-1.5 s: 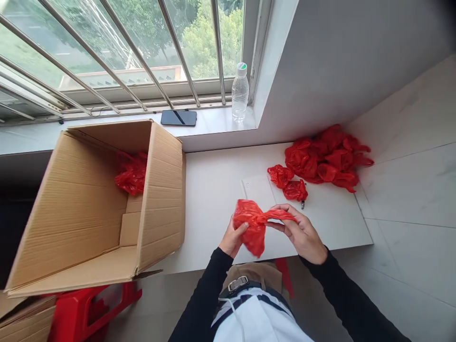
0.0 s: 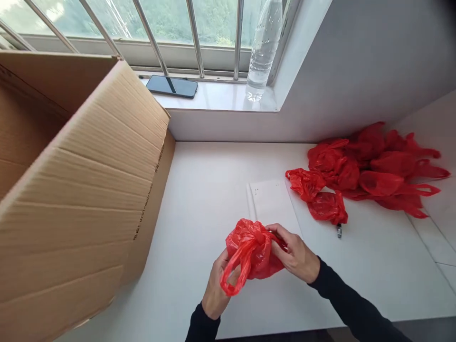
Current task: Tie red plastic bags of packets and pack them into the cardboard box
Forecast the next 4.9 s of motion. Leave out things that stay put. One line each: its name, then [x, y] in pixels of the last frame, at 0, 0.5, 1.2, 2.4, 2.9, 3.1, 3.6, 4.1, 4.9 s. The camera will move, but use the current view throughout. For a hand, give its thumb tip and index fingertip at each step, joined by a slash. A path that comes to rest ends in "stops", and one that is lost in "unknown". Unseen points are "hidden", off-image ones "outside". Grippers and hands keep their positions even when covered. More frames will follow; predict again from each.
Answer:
red plastic bag of packets: [253, 251] [287, 316] [302, 281] hidden hidden hidden [299, 291] [322, 301] [295, 328]
small knotted red plastic bag: [328, 207] [328, 207] [328, 207] [328, 207] [307, 194] [301, 173] [311, 171] stops
small knotted red plastic bag: [304, 183] [304, 183] [304, 183] [304, 183] [296, 171] [295, 153] [303, 152] stops
left hand: [245, 265]/[241, 243] [276, 314]/[273, 301] [297, 293]/[285, 269] unknown
right hand: [268, 241]/[260, 234] [299, 298]/[288, 283] [323, 267]/[322, 256] unknown

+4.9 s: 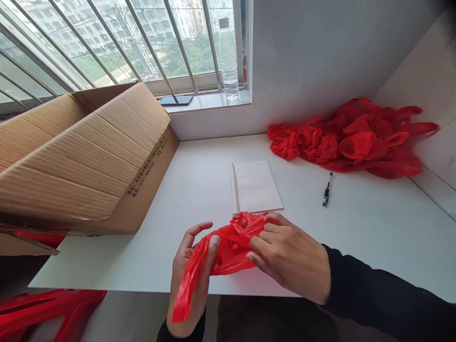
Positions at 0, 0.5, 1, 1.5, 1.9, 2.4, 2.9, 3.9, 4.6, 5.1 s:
red plastic bag of packets: [229, 247] [234, 246] [228, 246] [233, 254] [234, 255] [239, 252] [238, 252] [243, 252] [247, 251] [244, 254]
left hand: [219, 239]/[212, 226] [221, 239]/[216, 238] [205, 235]/[202, 223] [208, 240]/[205, 228] [204, 238]/[206, 225] [208, 235]/[206, 222] [207, 235]/[208, 222] [212, 235]/[215, 223] [216, 236]/[221, 223] [209, 238]/[212, 227]
right hand: [251, 252]/[263, 261] [265, 230]/[250, 225] [257, 243]/[244, 235] [232, 230]/[236, 236] [244, 242]/[238, 242] [254, 250]/[254, 254] [251, 244]/[244, 234] [269, 244]/[260, 250] [273, 230]/[271, 230] [236, 241]/[237, 241]

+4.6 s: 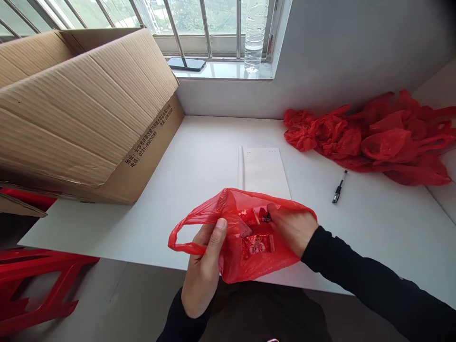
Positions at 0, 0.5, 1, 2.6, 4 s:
red plastic bag of packets: [253, 237] [250, 240] [251, 237] [215, 191] [243, 205]
left hand: [226, 218]/[229, 205] [217, 218]/[218, 207] [214, 223]/[206, 199] [209, 168]/[231, 178] [218, 228]/[225, 201]
right hand: [279, 218]/[276, 218] [240, 225]/[241, 225] [280, 225]/[260, 218] unknown

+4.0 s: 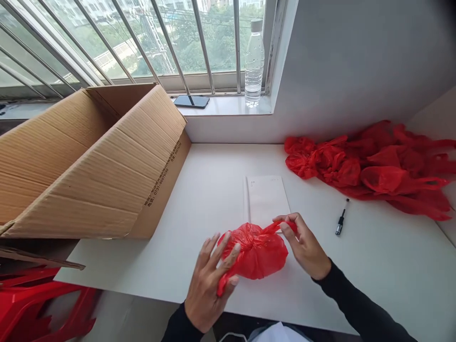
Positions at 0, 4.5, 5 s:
large open cardboard box: [93, 166] hidden [50, 256]
red plastic bag of packets: [255, 252] [171, 180] hidden
left hand: [234, 274]/[239, 248] [181, 173]/[179, 170] [94, 172]/[112, 158]

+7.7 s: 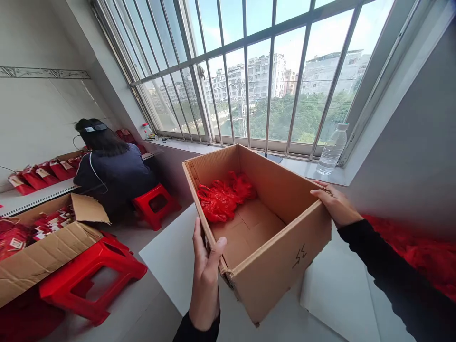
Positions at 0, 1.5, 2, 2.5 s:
large open cardboard box: [253, 223] [248, 217] [251, 212] [249, 207]
bunch of tied red plastic bags: [223, 198] [249, 169] [266, 193] [265, 188]
right hand: [311, 189]/[310, 183] [332, 274]/[344, 242] unknown

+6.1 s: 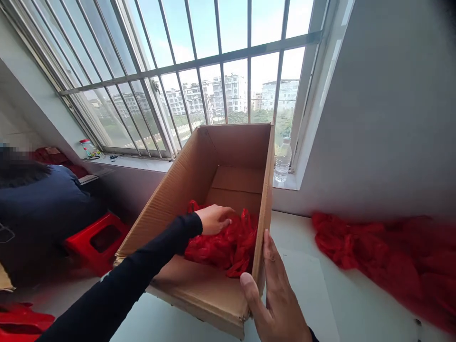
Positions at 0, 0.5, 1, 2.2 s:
large open cardboard box: [210, 223] [217, 198] stops
small knotted red plastic bag: hidden [344, 238] [345, 269] outside
bunch of tied red plastic bags: [222, 242] [224, 223] stops
left hand: [233, 224]/[236, 220] [284, 271]/[282, 265] unknown
right hand: [256, 277]/[271, 238] [366, 251]/[365, 240] [363, 274]/[358, 263] outside

